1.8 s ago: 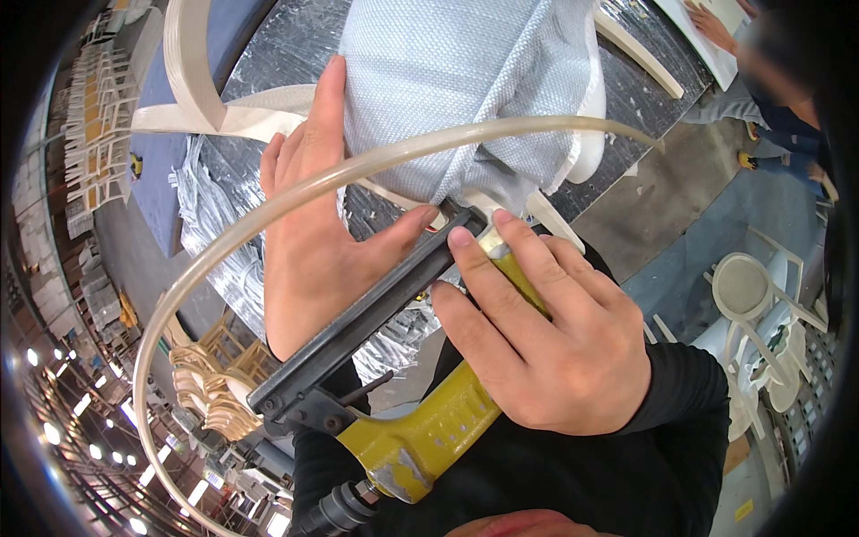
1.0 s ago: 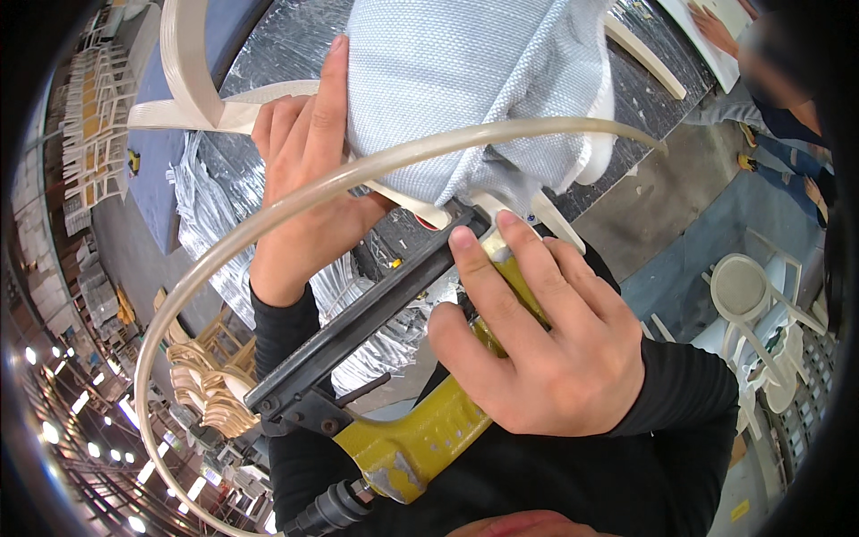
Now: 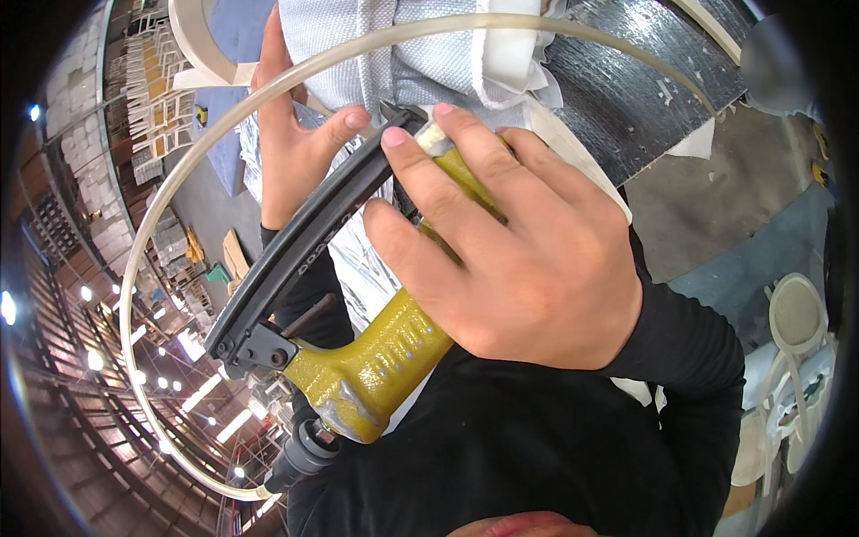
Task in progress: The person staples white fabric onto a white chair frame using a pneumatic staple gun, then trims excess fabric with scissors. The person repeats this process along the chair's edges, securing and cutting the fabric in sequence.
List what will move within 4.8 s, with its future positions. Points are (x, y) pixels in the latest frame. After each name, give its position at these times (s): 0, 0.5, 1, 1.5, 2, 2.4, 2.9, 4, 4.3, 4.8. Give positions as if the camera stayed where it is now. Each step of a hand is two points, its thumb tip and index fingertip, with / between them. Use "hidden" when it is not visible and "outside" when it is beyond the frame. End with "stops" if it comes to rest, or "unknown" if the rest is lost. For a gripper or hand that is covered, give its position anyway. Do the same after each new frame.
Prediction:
yellow pneumatic staple gun: (392, 279) (386, 264) (380, 267) (372, 268) (370, 261) (342, 166) (732, 246) (705, 168) (657, 139) (719, 200)
white chair with fabric-covered seat: (401, 27) (397, 30) (403, 26) (409, 18) (416, 19) outside outside (354, 14) (365, 3) (458, 113)
right hand: (424, 233)/(423, 200) (420, 219)/(409, 196) (419, 220)/(411, 198) (408, 225)/(401, 205) (415, 223)/(409, 201) (464, 223)/(414, 162) (708, 244)/(710, 198) (688, 135)/(670, 128) (669, 124)/(657, 112) (690, 205)/(682, 153)

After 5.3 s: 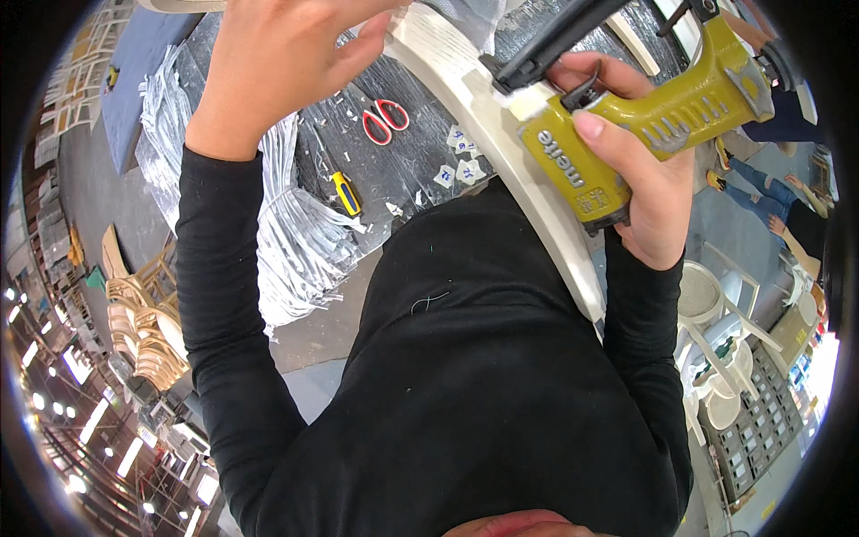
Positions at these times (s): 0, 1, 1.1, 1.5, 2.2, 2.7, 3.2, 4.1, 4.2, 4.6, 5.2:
yellow pneumatic staple gun: (624, 114) (541, 49) (538, 37) (519, 19) (541, 22) (539, 27) (534, 23) (569, 104) (558, 96) (531, 69) hidden
white chair with fabric-covered seat: (463, 27) (417, 31) (406, 38) (367, 41) (371, 30) (379, 30) (394, 28) outside stops
red and white scissors: (376, 114) (376, 114) (376, 114) (376, 114) (376, 114) (376, 114) (376, 114) (376, 114) (373, 118) (372, 130) (297, 134)
left hand: (379, 12)/(379, 6) outside (386, 3)/outside outside outside outside outside (346, 59)/(343, 62) (376, 101)/(366, 110) (386, 134)/(382, 142) (317, 183)/(307, 184)
right hand: (585, 118)/(571, 64) (486, 51)/(479, 2) (480, 38)/outside (453, 20)/outside (454, 24)/outside (448, 31)/outside (467, 21)/outside (567, 80)/(553, 72) (546, 72)/(532, 67) (517, 60)/(516, 67) (401, 22)/(400, 5)

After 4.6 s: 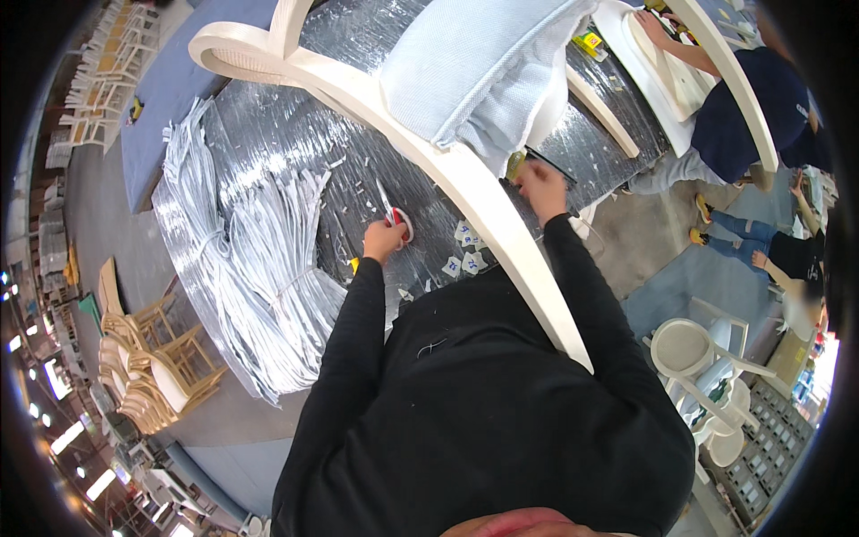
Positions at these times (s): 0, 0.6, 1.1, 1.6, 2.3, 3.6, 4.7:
yellow pneumatic staple gun: (534, 168) hidden hidden hidden hidden (561, 159) (561, 159)
red and white scissors: (393, 217) (365, 236) (357, 218) (363, 205) (359, 230) (357, 213) (361, 204)
left hand: (404, 223)/(400, 229) (374, 277)/(363, 275) (364, 260)/(344, 262) (367, 249)/(347, 259) (364, 276)/(351, 276) (364, 253)/(348, 260) (367, 239)/(337, 253)
right hand: (524, 163)/(521, 168) (453, 160)/(455, 147) (459, 151)/(460, 150) (458, 152)/(460, 147) (466, 161)/(476, 148) (459, 156)/(464, 150) (461, 156)/(465, 150)

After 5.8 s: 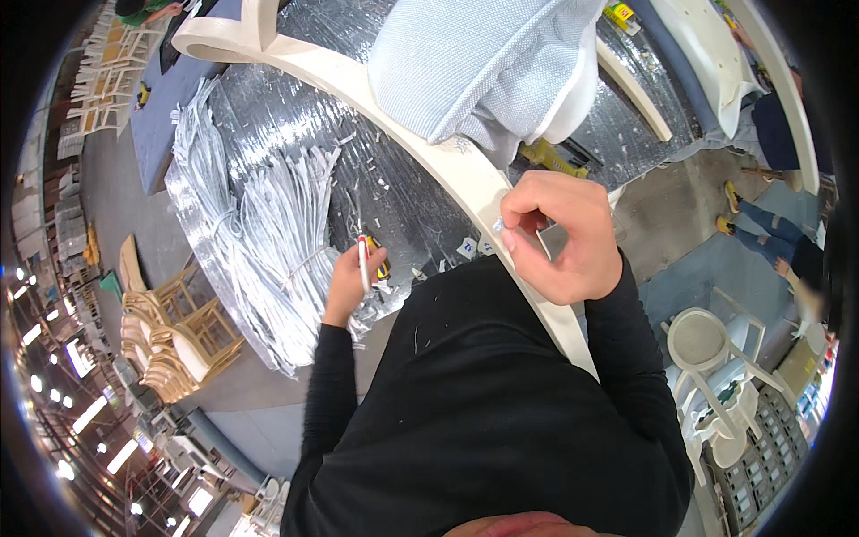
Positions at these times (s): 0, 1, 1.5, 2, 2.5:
white chair with fabric-covered seat: (483, 67) (483, 26) (462, 24) (520, 29) (488, 41)
red and white scissors: (364, 255) (388, 236) stops
left hand: (385, 258)/(380, 263) (446, 126)/(393, 58) (444, 146)/(389, 60) (447, 154)/(395, 96) (440, 278)/(435, 270)
right hand: (511, 233)/(514, 225) (498, 154)/(496, 142) (503, 132)/(489, 125) (548, 156)/(532, 150) (514, 136)/(515, 126)

